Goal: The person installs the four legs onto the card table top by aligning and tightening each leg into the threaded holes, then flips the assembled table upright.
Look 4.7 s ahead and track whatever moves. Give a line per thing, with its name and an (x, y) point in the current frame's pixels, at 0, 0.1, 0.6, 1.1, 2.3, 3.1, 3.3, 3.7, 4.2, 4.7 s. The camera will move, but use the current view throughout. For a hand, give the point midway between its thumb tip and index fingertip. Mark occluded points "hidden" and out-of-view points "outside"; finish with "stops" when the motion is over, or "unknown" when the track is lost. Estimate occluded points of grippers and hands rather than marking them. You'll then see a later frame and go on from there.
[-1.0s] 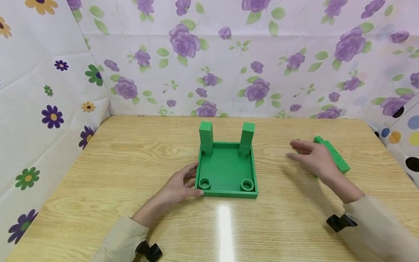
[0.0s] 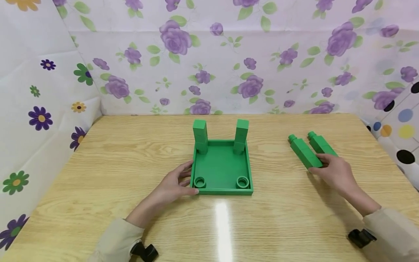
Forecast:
green table leg: (304, 152) (304, 152) (304, 152) (296, 147) (260, 145) (204, 161) (200, 164) (197, 167) stops
right hand: (306, 161) (306, 162) (306, 161) (302, 152) (259, 132) (200, 148) (195, 150) (191, 155) (191, 158) (190, 159)

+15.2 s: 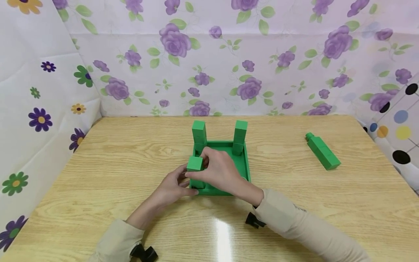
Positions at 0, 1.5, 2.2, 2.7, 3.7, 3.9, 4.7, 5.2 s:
green table leg: (323, 151) (323, 151) (322, 151) (323, 151) (295, 147) (288, 145) (250, 164) (244, 171)
right hand: (192, 170) (310, 141) (322, 156) (323, 157) (305, 139) (297, 135) (248, 151) (241, 162)

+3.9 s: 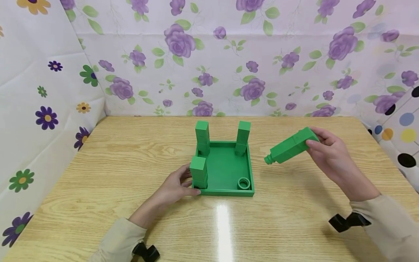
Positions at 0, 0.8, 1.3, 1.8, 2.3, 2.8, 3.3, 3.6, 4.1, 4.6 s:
green table leg: (292, 146) (254, 164) (248, 171) stops
right hand: (300, 136) (251, 152) (243, 162) stops

